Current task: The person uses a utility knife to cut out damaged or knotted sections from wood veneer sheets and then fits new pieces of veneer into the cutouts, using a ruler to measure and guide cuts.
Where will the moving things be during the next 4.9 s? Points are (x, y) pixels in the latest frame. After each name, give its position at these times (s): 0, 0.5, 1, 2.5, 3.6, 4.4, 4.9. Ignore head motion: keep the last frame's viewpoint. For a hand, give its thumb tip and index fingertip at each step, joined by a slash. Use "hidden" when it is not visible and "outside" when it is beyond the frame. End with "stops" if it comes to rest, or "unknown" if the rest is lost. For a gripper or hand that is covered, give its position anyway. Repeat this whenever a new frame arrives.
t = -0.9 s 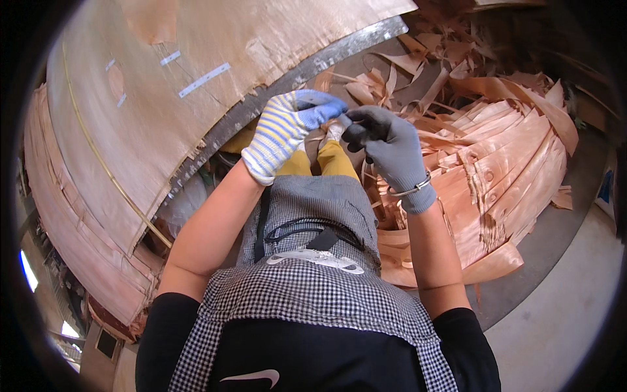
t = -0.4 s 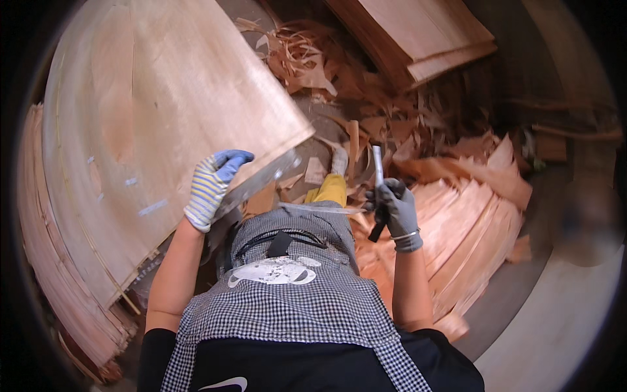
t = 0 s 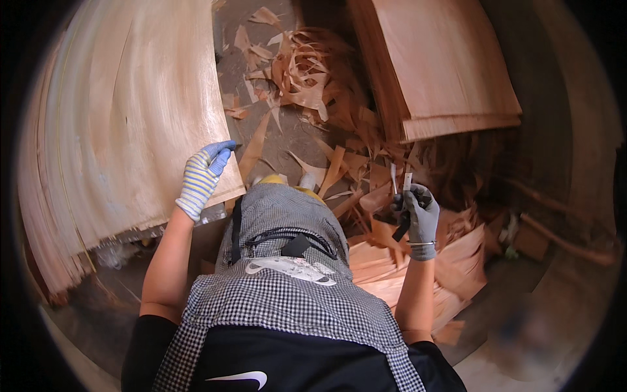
utility knife with black handle: (405, 203) (365, 50) outside (106, 131) (146, 55) (135, 2) (114, 17)
white perforated tape strip: (394, 179) (356, 85) (297, 7) (168, 92) hidden (174, 2) (147, 8)
left hand: (226, 153)/(231, 145) (215, 91)/(217, 87) (166, 111)/(164, 109) (107, 143)/(99, 144) (139, 74)/(131, 72) (129, 24)/(123, 27) (106, 39)/(103, 46)
right hand: (408, 191)/(407, 188) (373, 54)/(368, 49) outside (107, 138)/(111, 134) (142, 57)/(149, 54) (134, 2)/(136, 3) (114, 15)/(119, 14)

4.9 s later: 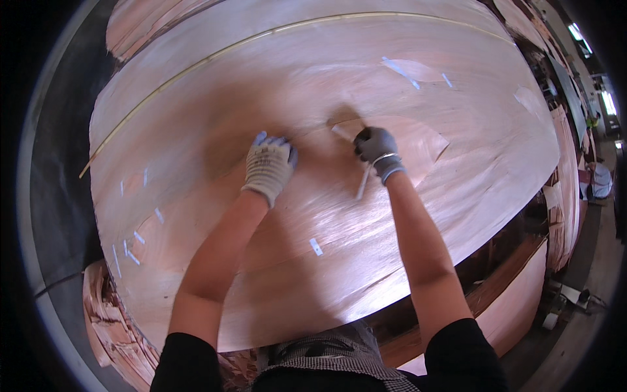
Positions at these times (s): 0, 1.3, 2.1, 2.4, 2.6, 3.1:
utility knife with black handle: (350, 137) (458, 205) hidden hidden hidden hidden
white perforated tape strip: (363, 182) (430, 150) stops
left hand: (293, 159)/(289, 144) (415, 164)/(423, 149) (213, 312)/(204, 297) (195, 370)/(186, 363) (206, 391)/(202, 387) (150, 347)/(147, 338)
right hand: (352, 138)/(356, 144) (456, 186)/(453, 187) (340, 303)/(339, 302) (243, 314)/(248, 310) (230, 311)/(228, 299) (265, 307)/(266, 298)

